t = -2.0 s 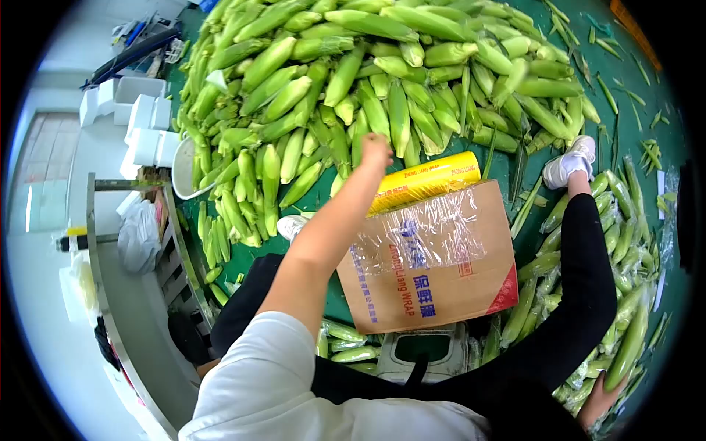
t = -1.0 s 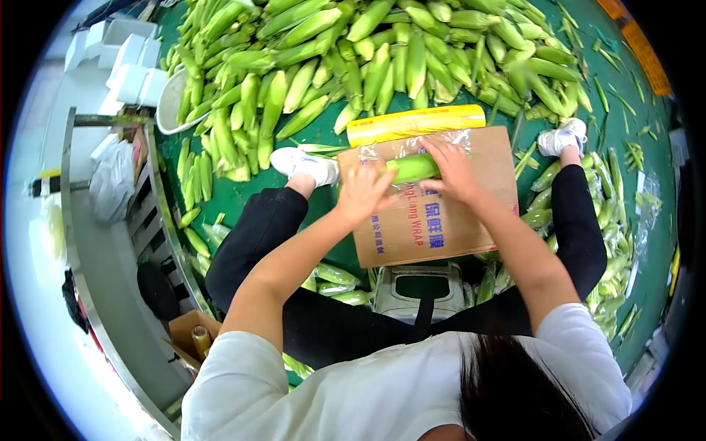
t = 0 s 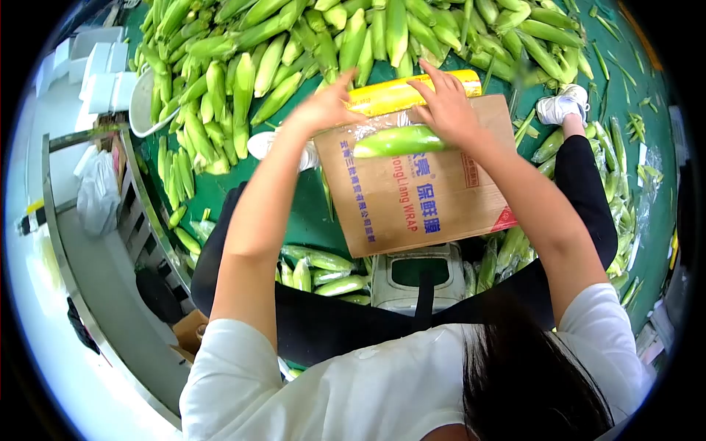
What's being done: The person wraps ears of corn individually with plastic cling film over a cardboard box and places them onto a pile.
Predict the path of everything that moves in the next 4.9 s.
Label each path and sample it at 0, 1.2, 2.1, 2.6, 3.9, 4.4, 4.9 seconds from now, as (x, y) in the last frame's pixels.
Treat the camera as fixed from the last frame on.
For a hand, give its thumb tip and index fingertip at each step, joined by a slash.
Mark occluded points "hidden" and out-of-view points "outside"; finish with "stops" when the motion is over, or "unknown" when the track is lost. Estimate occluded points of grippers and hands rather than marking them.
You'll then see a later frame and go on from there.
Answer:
ear of corn: (404, 141) (505, 316) hidden hidden hidden hidden hidden
ear of corn: hidden hidden (413, 86) (409, 161) (430, 196) (494, 330) (535, 341)
left hand: (362, 118)/(357, 82) (476, 280)/(503, 269) (402, 125)/(395, 104) (387, 203)/(390, 177) (444, 167)/(461, 150) (437, 260)/(462, 249) (359, 365)/(367, 351)
right hand: (414, 113)/(413, 92) (508, 328)/(496, 293) (481, 191)/(490, 200) (415, 169)/(411, 136) (425, 223)/(411, 197) (502, 346)/(481, 320) (547, 338)/(519, 330)

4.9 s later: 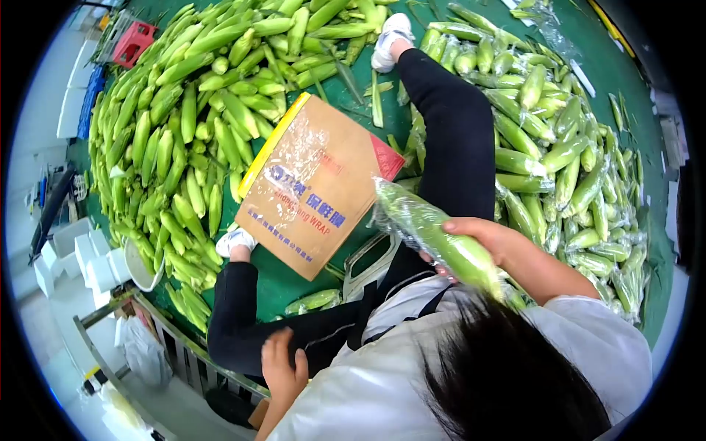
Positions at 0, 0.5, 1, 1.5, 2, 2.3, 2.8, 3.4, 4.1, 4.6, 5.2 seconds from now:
ear of corn: (439, 236) (452, 138) hidden hidden hidden hidden hidden hidden hidden hidden hidden
ear of corn: (224, 145) (224, 145) (224, 137) (276, 168) (265, 183) (289, 195) (276, 175) (362, 256) (394, 259) (537, 135) hidden
ear of corn: (240, 114) (240, 114) (240, 114) (240, 114) (240, 114) (240, 114) (240, 114) (240, 114) (240, 114) (240, 114) (251, 138)
left hand: (306, 344)/(301, 329) (275, 189)/(286, 178) (238, 145)/(231, 153) (273, 193)/(259, 172) (282, 222)/(272, 214) (264, 231)/(264, 227) (227, 166)/(218, 156) (314, 165)/(318, 145) (339, 262)/(342, 252) (239, 143)/(235, 143) (251, 171)/(235, 150)
right hand: (440, 224)/(416, 240) (494, 180)/(483, 135) (337, 125)/(340, 115) (299, 136)/(301, 133) (283, 182)/(254, 181) (308, 193)/(281, 190) (260, 173)/(253, 159) (348, 284)/(347, 275) (381, 277)/(367, 263) (541, 148)/(556, 121) (339, 152)/(344, 145)

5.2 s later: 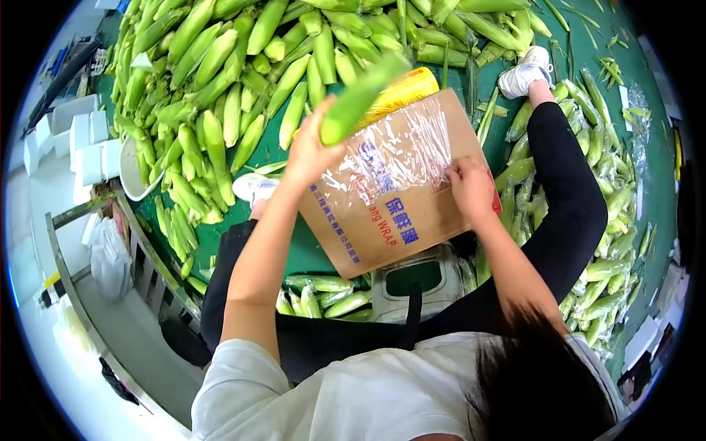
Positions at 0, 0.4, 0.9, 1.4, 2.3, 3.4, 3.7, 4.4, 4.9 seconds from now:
ear of corn: (362, 99) (371, 171) (365, 182) (386, 202) (446, 343) (516, 317) hidden hidden hidden
ear of corn: (292, 115) (292, 115) (292, 115) (292, 115) (292, 115) (292, 115) (293, 110) (392, 173) (375, 177)
left hand: (344, 140)/(333, 102) (356, 195)/(362, 163) (342, 217)/(341, 213) (352, 195)/(344, 182) (428, 217)/(447, 201) (472, 291)/(486, 277) (293, 114)/(275, 114) (380, 193)/(376, 162) (367, 229)/(367, 216)
right hand: (451, 171)/(458, 166) (381, 173)/(380, 147) (398, 187)/(369, 169) (381, 188)/(383, 162) (448, 368)/(431, 343) (531, 339)/(548, 298) (596, 294)/(615, 281) (481, 200)/(477, 201) (392, 188)/(366, 171)

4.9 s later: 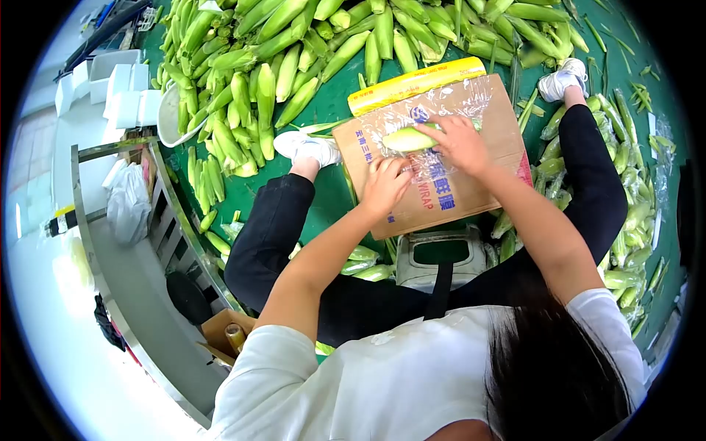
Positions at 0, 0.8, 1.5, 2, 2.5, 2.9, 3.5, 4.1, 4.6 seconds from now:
ear of corn: (425, 136) (430, 129) (510, 280) (527, 225) hidden hidden hidden hidden hidden
ear of corn: (373, 58) (373, 58) (373, 58) (373, 58) (370, 58) (424, 112) (422, 125) (434, 170) (441, 146)
left hand: (408, 187)/(411, 173) (388, 63)/(388, 48) (465, 221)/(487, 202) (487, 209)/(500, 189) (381, 65)/(368, 70) (398, 129)/(397, 100) (402, 167)/(395, 153) (425, 149)/(428, 137) (458, 113)/(465, 103)
right hand: (438, 150)/(418, 127) (416, 141)/(415, 118) (522, 268)/(492, 279) (557, 253)/(562, 207) (564, 171)/(567, 158) (504, 144)/(506, 146) (433, 137)/(411, 111) (440, 150)/(436, 125) (430, 162)/(417, 138)

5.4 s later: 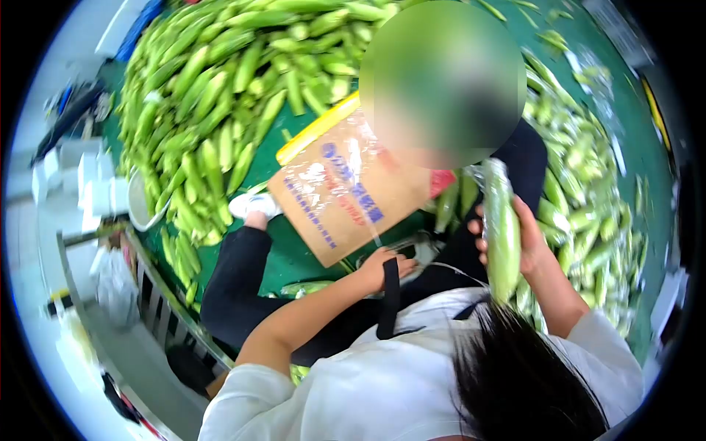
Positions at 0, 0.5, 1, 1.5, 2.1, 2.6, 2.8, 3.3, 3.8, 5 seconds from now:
ear of corn: (500, 232) (450, 273) (572, 234) hidden hidden hidden hidden hidden hidden hidden
ear of corn: hidden hidden hidden (359, 50) (348, 108) (342, 143) (336, 146) (335, 161) (340, 163) (507, 257)
left hand: (407, 271)/(413, 262) (304, 374)/(294, 354) (478, 179)/(481, 175) (397, 200)/(402, 176) (328, 130)/(319, 95) (335, 163)/(328, 134) (340, 172)/(331, 146) (306, 196)/(306, 193) (312, 120)/(304, 108) (432, 232)/(440, 207)
right hand: (514, 198)/(478, 214) (436, 245)/(409, 266) (554, 269)/(578, 235) (356, 70)/(354, 55) (390, 90)/(387, 89) (384, 117)/(385, 118) (339, 138)/(337, 123) (364, 160)/(339, 144) (336, 132)/(332, 115) (515, 232)/(487, 245)

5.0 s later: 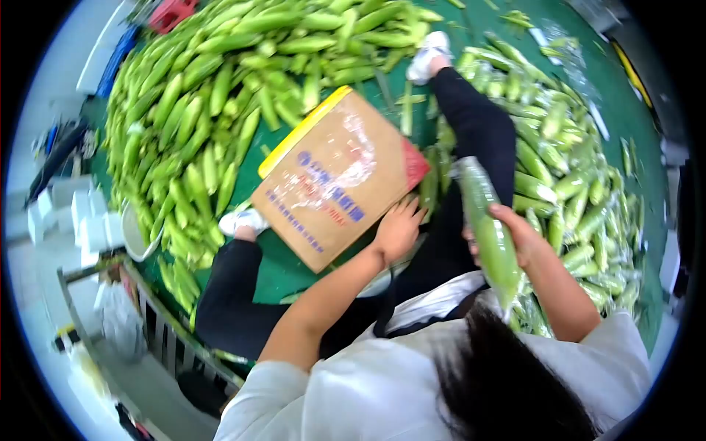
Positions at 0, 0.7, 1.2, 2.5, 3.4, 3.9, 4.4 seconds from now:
ear of corn: (489, 232) (564, 193) hidden hidden hidden hidden hidden
ear of corn: hidden hidden hidden (321, 159) (329, 187) (305, 159) (389, 247)
left hand: (414, 222)/(418, 195) (324, 198)/(311, 179) (286, 219)/(290, 204) (321, 177)/(312, 146) (298, 219)/(297, 214) (269, 135)/(265, 130) (345, 164)/(355, 148)
right hand: (491, 204)/(466, 223) (549, 198)/(560, 170) (394, 146)/(400, 145) (383, 142)/(394, 131) (349, 185)/(323, 177) (301, 168)/(299, 153) (384, 271)/(379, 264)

